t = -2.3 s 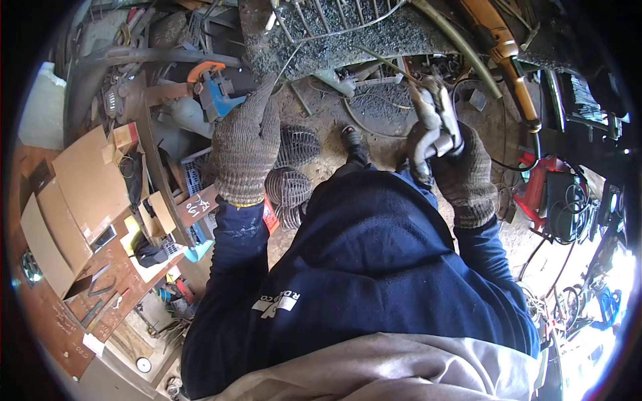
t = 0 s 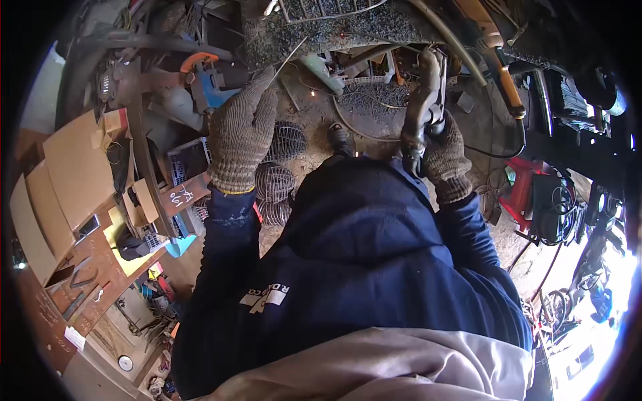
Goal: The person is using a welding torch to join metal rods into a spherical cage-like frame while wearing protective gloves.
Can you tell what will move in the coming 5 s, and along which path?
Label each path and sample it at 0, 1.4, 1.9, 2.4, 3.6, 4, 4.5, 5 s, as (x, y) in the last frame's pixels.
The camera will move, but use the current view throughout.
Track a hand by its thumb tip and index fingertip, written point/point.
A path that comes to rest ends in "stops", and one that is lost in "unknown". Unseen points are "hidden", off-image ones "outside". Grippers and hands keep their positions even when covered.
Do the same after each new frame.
welding electrode holder with electrode: (424, 102) (430, 110) (422, 132) (410, 124) (404, 117) (404, 116) (401, 115) (399, 116)
thin metal filler rod: (289, 57) (292, 50) (294, 43) (290, 38) stops
left hand: (271, 95)/(270, 72) (273, 89)/(272, 64) (276, 81)/(276, 56) (273, 76)/(274, 52) (268, 76)/(271, 52) stops
right hand: (413, 130)/(420, 109) (419, 125)/(430, 107) (401, 123)/(407, 106) (389, 122)/(396, 101) (371, 134)/(383, 106) (372, 130)/(382, 105) (375, 117)/(379, 104) (366, 129)/(378, 103)

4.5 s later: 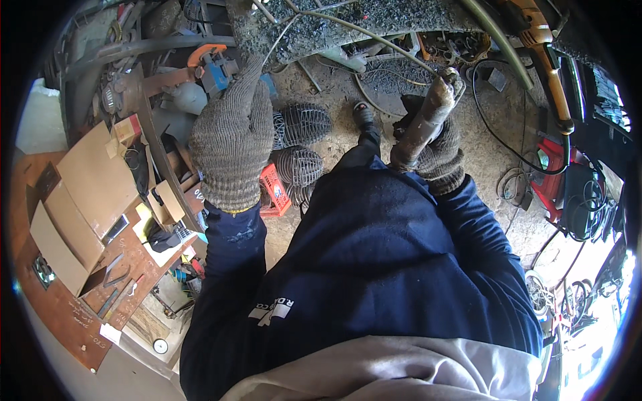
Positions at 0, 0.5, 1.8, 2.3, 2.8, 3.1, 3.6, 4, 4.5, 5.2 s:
left hand: (263, 88)/(261, 59) (263, 89)/(261, 59) (262, 89)/(260, 58) (262, 88)/(264, 54) (261, 89)/(259, 64) (261, 88)/(262, 55) (260, 89)/(261, 59) (259, 94)/(251, 76) (263, 86)/(261, 56) (261, 85)/(259, 55)
right hand: (400, 120)/(404, 99) (390, 132)/(403, 98) (392, 132)/(404, 98) (390, 138)/(405, 95) (390, 137)/(402, 101) (389, 142)/(404, 100) (389, 143)/(402, 94) (396, 133)/(409, 93) (402, 117)/(407, 98) (395, 129)/(403, 103)

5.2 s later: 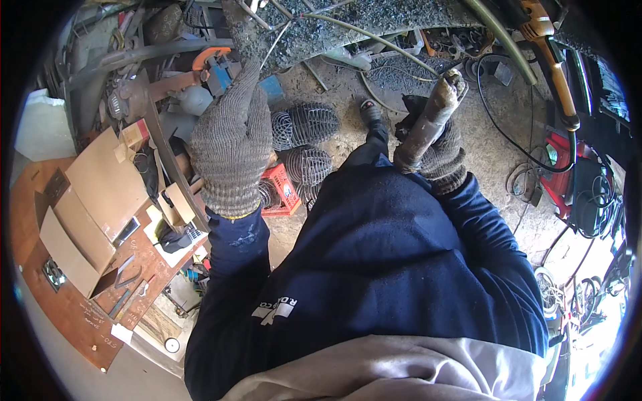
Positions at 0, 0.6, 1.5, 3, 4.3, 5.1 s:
welding electrode holder with electrode: (432, 117) (428, 115) (433, 110) (420, 129) (421, 128) (416, 130)
left hand: (262, 91)/(257, 62) (261, 91)/(260, 64) (261, 93)/(257, 64) (263, 92)/(260, 64) (262, 97)/(255, 77) (264, 90)/(262, 60)
right hand: (399, 129)/(406, 102) (391, 133)/(405, 94) (399, 127)/(401, 102) (393, 137)/(397, 111) (395, 138)/(402, 99) (398, 128)/(398, 105)

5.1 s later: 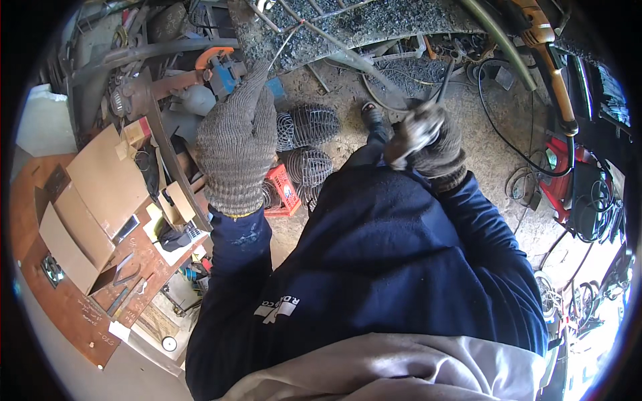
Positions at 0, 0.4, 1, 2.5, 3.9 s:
welding electrode holder with electrode: (416, 133) (446, 119) (431, 125) (422, 121) (425, 121)
thin metal filler rod: (284, 46) (272, 59) (283, 47) hidden hidden
left hand: (269, 92)/(268, 61) (266, 96)/(263, 70) (269, 92)/(267, 64) (249, 103)/(236, 91) (215, 101)/(212, 81)
right hand: (399, 131)/(399, 108) (414, 118)/(415, 99) (398, 121)/(406, 94) (396, 130)/(402, 104) (398, 124)/(397, 105)

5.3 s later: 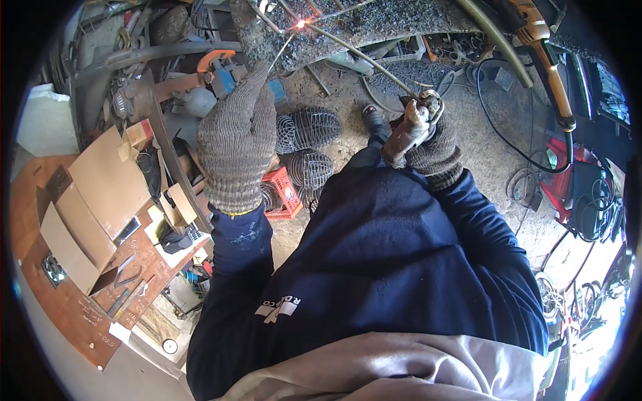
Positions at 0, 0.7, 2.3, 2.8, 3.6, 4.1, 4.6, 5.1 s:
welding electrode holder with electrode: (413, 126) (424, 130) (443, 136) (456, 141) (457, 144) (448, 141) (439, 130) (431, 119)
thin metal filler rod: (283, 48) (280, 53) hidden (303, 51) (315, 32) (318, 31) stops
left hand: (269, 93)/(266, 65) (268, 93)/(261, 73) (267, 106)/(261, 80) (289, 93)/(285, 67) (302, 74)/(295, 55) stops
right hand: (397, 135)/(403, 96) (393, 125)/(400, 102) (432, 118)/(427, 109) (441, 127)/(445, 114) (463, 125)/(446, 115) (432, 128)/(441, 106) (423, 130)/(429, 102) (405, 125)/(420, 86)

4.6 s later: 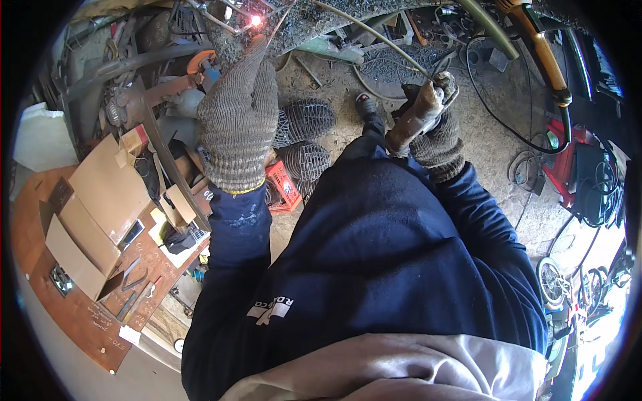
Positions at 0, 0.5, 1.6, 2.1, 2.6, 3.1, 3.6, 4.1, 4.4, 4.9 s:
welding electrode holder with electrode: (422, 112) (415, 101) (417, 103) (415, 100) (425, 106) (420, 101) (417, 100) (416, 98) (404, 106) (425, 111)
thin metal filler rod: (281, 22) (282, 20) (282, 21) (281, 25) (271, 38) (282, 22) stops
right hand: (405, 113)/(409, 84) (387, 110)/(402, 68) (391, 115)/(398, 75) (394, 100)/(404, 74) (397, 99)/(396, 82) (403, 85)/(412, 71) (396, 92)/(406, 76) (398, 96)/(398, 80) (393, 102)/(392, 79) (414, 84)/(408, 80)

